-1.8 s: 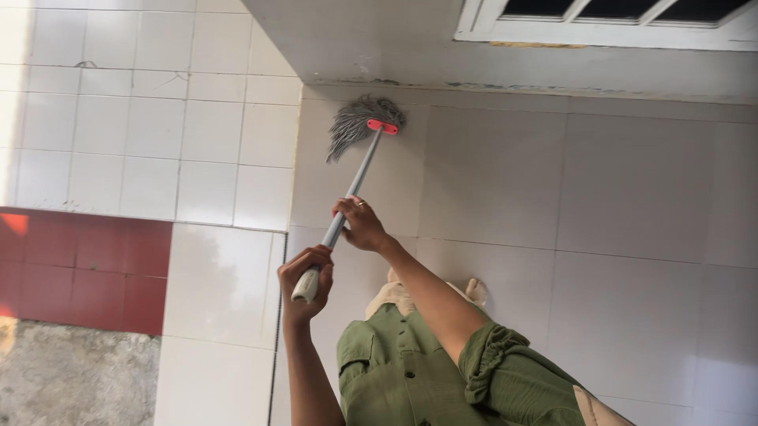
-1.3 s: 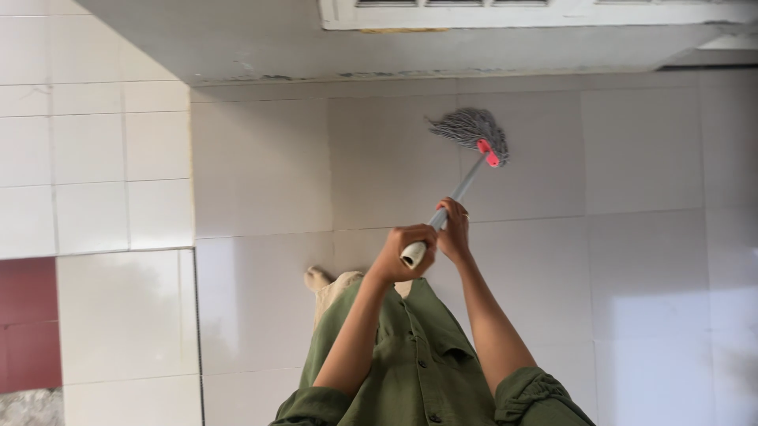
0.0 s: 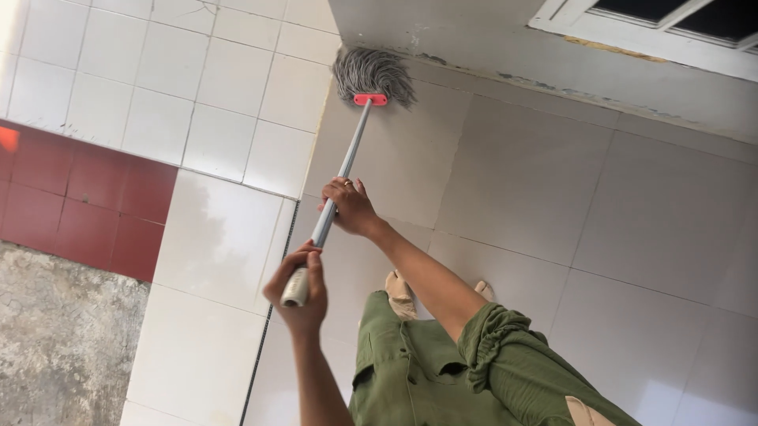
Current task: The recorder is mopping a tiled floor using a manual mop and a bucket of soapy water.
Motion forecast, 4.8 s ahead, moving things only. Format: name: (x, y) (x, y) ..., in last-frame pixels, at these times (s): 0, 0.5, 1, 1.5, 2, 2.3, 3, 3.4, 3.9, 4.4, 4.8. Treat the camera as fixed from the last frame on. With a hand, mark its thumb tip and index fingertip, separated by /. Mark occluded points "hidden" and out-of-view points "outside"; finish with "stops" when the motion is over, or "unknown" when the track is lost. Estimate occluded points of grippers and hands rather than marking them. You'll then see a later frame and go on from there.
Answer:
grey string mop with red clamp: (351, 155) (541, 189) (643, 257) (459, 178) (357, 150) (437, 176) (654, 261) (491, 212) (323, 184) (466, 253) (659, 284)
left hand: (310, 253)/(314, 254) (498, 232)/(501, 228) (614, 291)/(611, 290) (435, 257)/(431, 255) (341, 248)/(336, 250) (393, 253)/(389, 250) (645, 302)/(625, 300) (484, 282)/(475, 302) (315, 284)/(322, 303) (417, 329)/(419, 350) (643, 338)/(628, 335)
right hand: (319, 208)/(327, 203) (484, 209)/(492, 208) (570, 264)/(579, 259) (408, 218)/(408, 213) (336, 206)/(337, 205) (399, 218)/(398, 211) (581, 268)/(589, 262) (445, 238)/(449, 228) (315, 228)/(316, 222) (418, 278)/(425, 281) (592, 286)/(601, 289)

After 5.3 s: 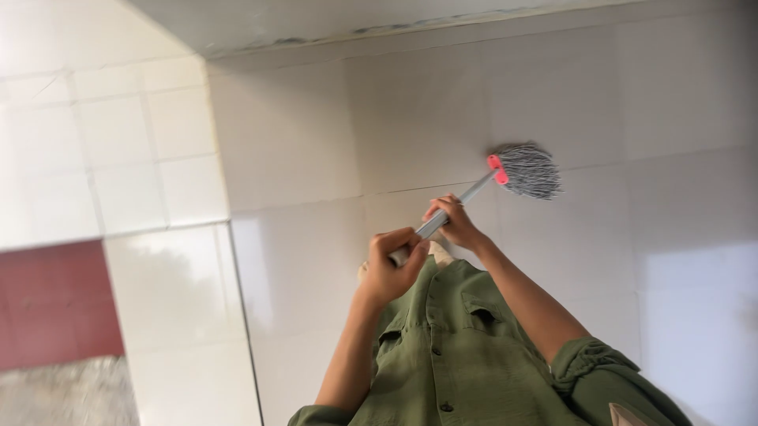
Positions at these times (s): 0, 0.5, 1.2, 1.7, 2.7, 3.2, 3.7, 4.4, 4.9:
grey string mop with red clamp: (469, 193) (187, 247) (432, 245) (485, 218) (173, 299) (419, 156) (428, 203) (146, 332) (380, 263)
left hand: (425, 244)/(417, 256) (183, 331)/(192, 351) (370, 300)/(370, 304) (484, 281)/(472, 292) outside (402, 249)/(398, 248) (386, 263)/(385, 269) outside (289, 378)/(292, 382)
right hand: (429, 220)/(429, 216) (207, 275)/(207, 268) (403, 264)/(404, 250) (460, 229)/(463, 221) (196, 331)/(185, 328) (413, 184)/(419, 175) (400, 227)/(407, 215) (187, 356)/(185, 341) (349, 290)/(350, 280)

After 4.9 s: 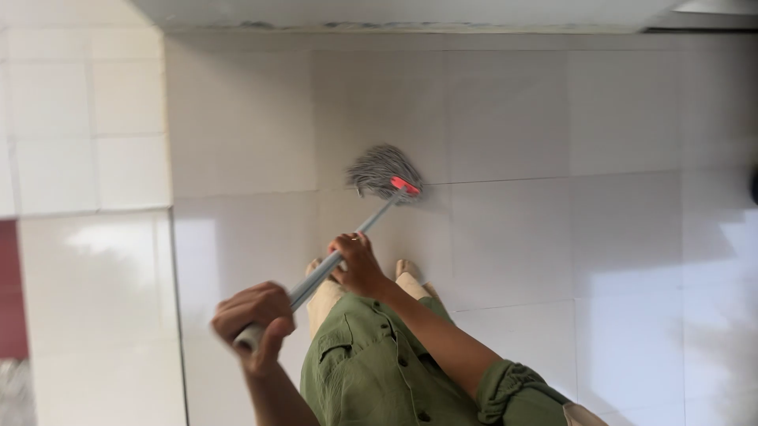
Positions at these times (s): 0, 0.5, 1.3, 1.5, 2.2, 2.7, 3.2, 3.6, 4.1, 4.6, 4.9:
grey string mop with red clamp: (365, 226) (537, 213) (121, 312) (117, 315) (478, 262) (428, 257) (105, 342) (110, 330) (383, 254) (447, 238) (299, 297)
left hand: (280, 317)/(281, 329) (518, 265)/(516, 265) (128, 399)/(134, 398) (123, 418)/(125, 413) (441, 307)/(437, 309) (401, 328)/(394, 336) outside outside (338, 333)/(343, 322) (403, 292)/(403, 295) (232, 393)/(243, 393)
right hand: (331, 264)/(333, 254) (492, 257)/(505, 228) (165, 328)/(164, 317) (162, 341)/(160, 330) (442, 270)/(449, 264) (399, 275)/(404, 265) (140, 369)/(148, 357) (131, 379)/(135, 361) (366, 279)/(367, 266) (416, 257)/(420, 249) (301, 313)/(294, 303)

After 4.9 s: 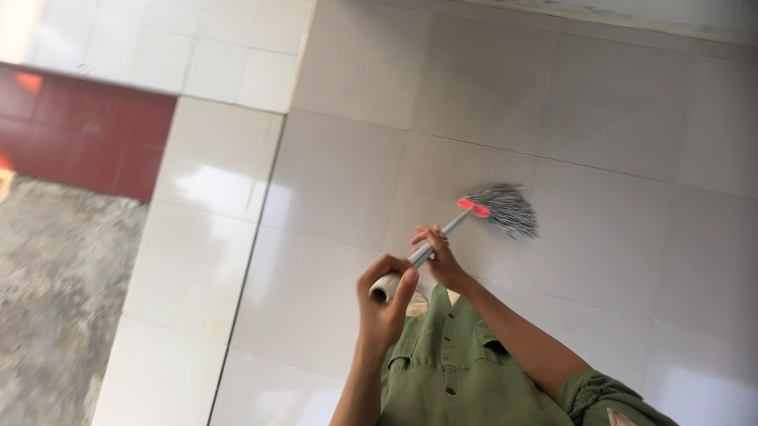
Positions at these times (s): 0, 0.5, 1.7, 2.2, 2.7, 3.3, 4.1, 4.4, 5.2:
grey string mop with red clamp: (450, 226) (234, 237) (560, 282) (316, 261) (239, 250) (540, 295) (376, 285) (246, 267) (504, 324)
left hand: (414, 270)/(412, 278) (249, 321)/(250, 329) (510, 304)/(500, 313) (278, 350)/(275, 372) (168, 335)/(179, 354) (548, 363)/(525, 351) (391, 390)/(371, 405) (258, 338)/(256, 350) (474, 376)/(464, 374)
right hand: (419, 249)/(417, 237) (251, 273)/(252, 265) (509, 282)/(514, 278) (314, 291)/(309, 287) (245, 281)/(238, 275) (508, 306)/(518, 299) (364, 312)/(366, 297) (253, 293)/(255, 282) (465, 337)/(470, 327)

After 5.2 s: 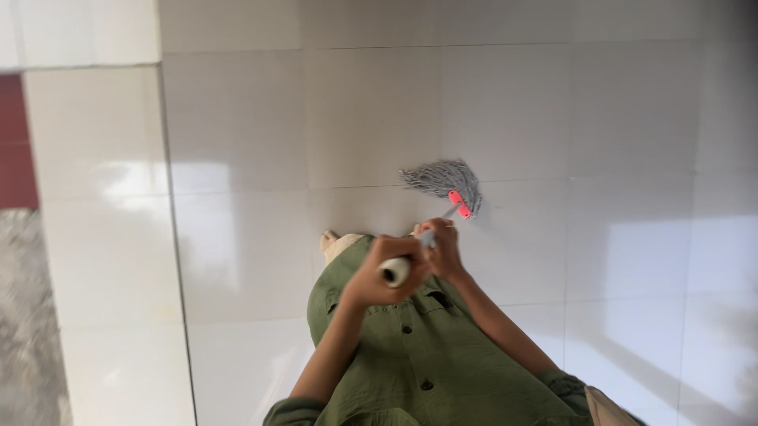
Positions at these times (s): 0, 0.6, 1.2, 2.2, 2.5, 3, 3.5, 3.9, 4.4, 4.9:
grey string mop with red clamp: (448, 214) (435, 190) (89, 301) (523, 153) (487, 155) (186, 284) (132, 288) (286, 213) (584, 116) (468, 153)
left hand: (424, 272)/(415, 274) (398, 247)/(391, 255) (57, 406)/(68, 412) (476, 203)/(470, 207) (453, 200)/(447, 204) (149, 425)/(157, 420) (166, 383)/(166, 371) (190, 359)/(199, 327) (559, 189)/(556, 191) (396, 190)/(413, 213)
right hand: (422, 242)/(423, 230) (395, 217)/(402, 211) (137, 337)/(130, 324) (476, 185)/(489, 174) (449, 181)/(457, 170) (207, 310)/(208, 296) (181, 311)/(180, 304) (274, 263)/(269, 256) (535, 155)/(539, 146) (412, 179)/(414, 179)

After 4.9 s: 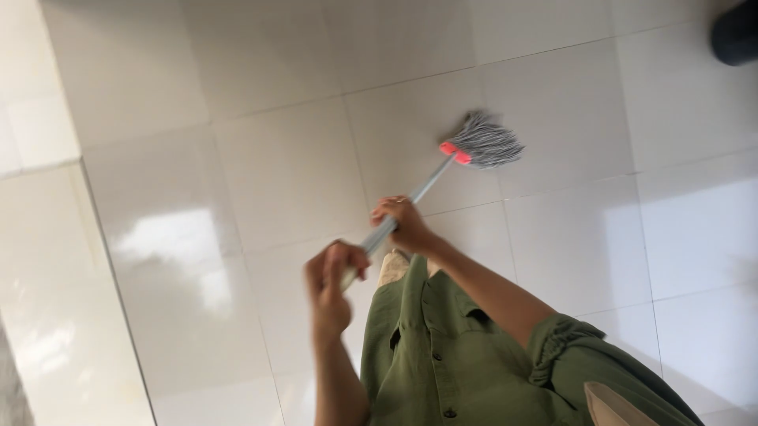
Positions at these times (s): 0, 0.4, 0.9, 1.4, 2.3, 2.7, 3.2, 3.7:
grey string mop with red clamp: (419, 193) (235, 299) (323, 260) (610, 199) (246, 329) (255, 336) (491, 225) (496, 210)
left hand: (335, 251)/(362, 267) (246, 389)/(239, 404) (196, 401)/(187, 408) (574, 240)/(574, 243) (250, 402)/(250, 407) outside (446, 286)/(450, 278) (440, 270)/(442, 270)
right hand: (376, 220)/(378, 219) (241, 325)/(258, 319) (295, 299)/(290, 287) (550, 228)/(556, 207) (246, 358)/(259, 342) (246, 388)/(248, 377) (454, 237)/(461, 237) (450, 232)/(457, 219)

